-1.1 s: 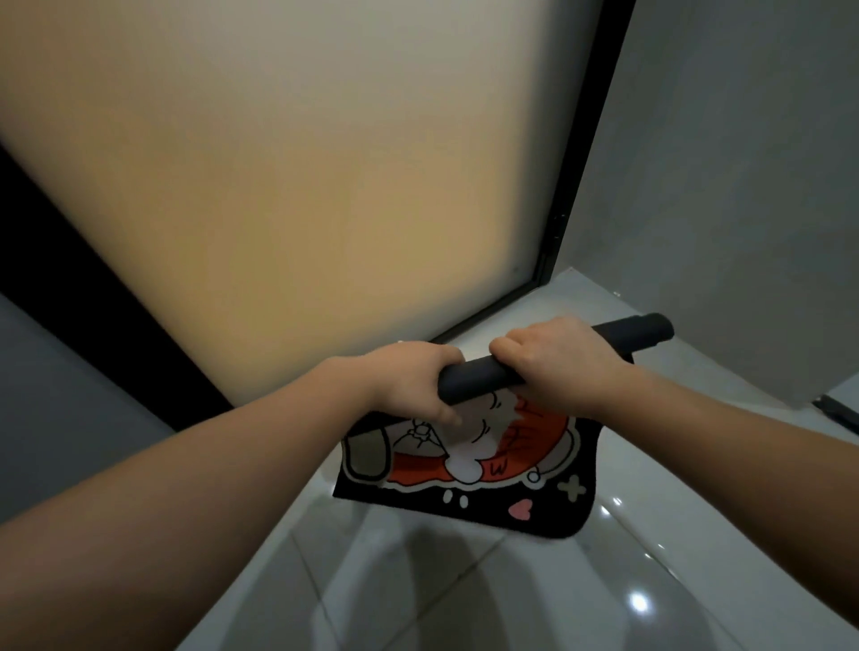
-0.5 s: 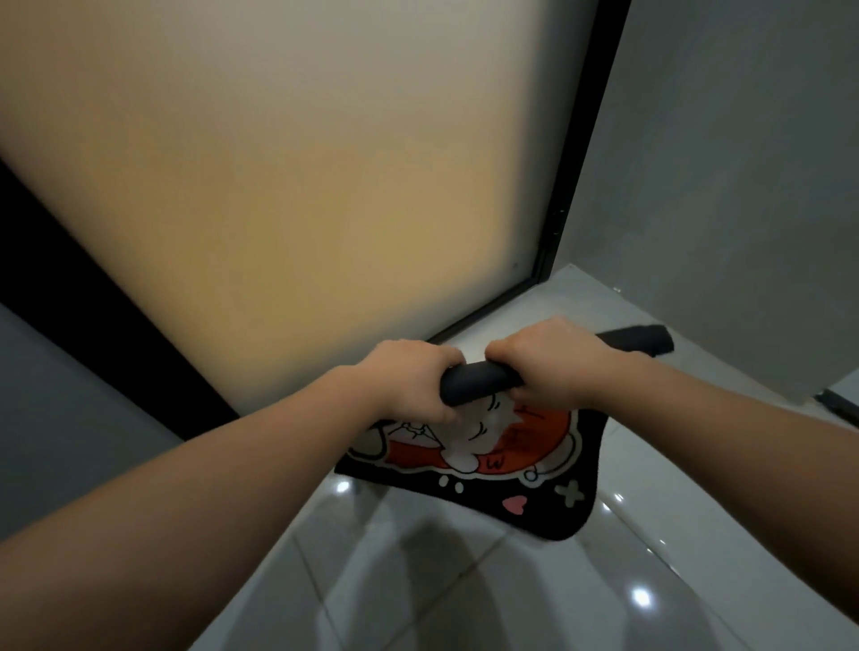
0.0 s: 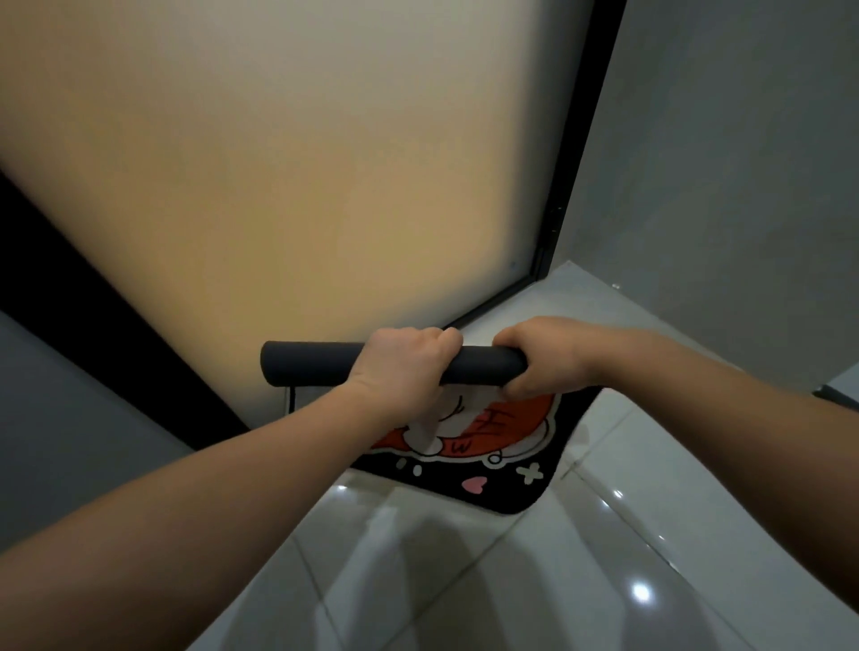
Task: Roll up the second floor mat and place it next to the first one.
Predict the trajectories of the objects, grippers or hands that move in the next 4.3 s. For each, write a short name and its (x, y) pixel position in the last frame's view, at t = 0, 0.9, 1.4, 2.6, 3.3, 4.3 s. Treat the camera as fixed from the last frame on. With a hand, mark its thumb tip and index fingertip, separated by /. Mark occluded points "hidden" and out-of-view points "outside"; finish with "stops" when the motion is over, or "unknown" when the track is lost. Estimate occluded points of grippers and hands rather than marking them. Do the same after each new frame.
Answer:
black cartoon-print floor mat: (463, 389) (480, 379) (466, 371) (452, 384) (445, 365) (509, 354)
left hand: (445, 363)/(452, 342) (467, 394)/(462, 342) (456, 374)/(458, 342) (441, 389)/(445, 363) (438, 366)/(442, 342) (531, 393)/(507, 345)
right hand: (503, 394)/(501, 373) (498, 367)/(505, 354) (497, 389)/(501, 367) (495, 414)/(493, 382) (506, 399)/(506, 372) (561, 263)/(550, 228)

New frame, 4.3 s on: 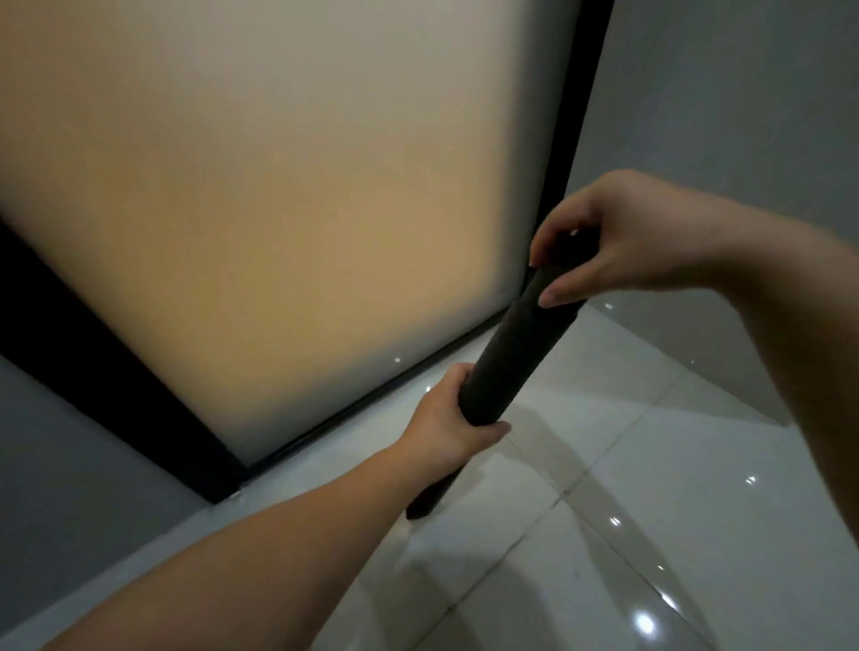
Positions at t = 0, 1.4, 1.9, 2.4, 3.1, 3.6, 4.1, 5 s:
black cartoon-print floor mat: (491, 385) (502, 411) (429, 454) (210, 556) outside outside outside outside
left hand: (515, 422)/(492, 374) (532, 408)/(500, 361) (485, 446)/(468, 399) (260, 557)/(255, 514) outside outside outside outside
right hand: (536, 300)/(525, 266) (467, 351)/(469, 307) (465, 376)/(460, 355) (261, 556)/(273, 517) outside outside outside outside

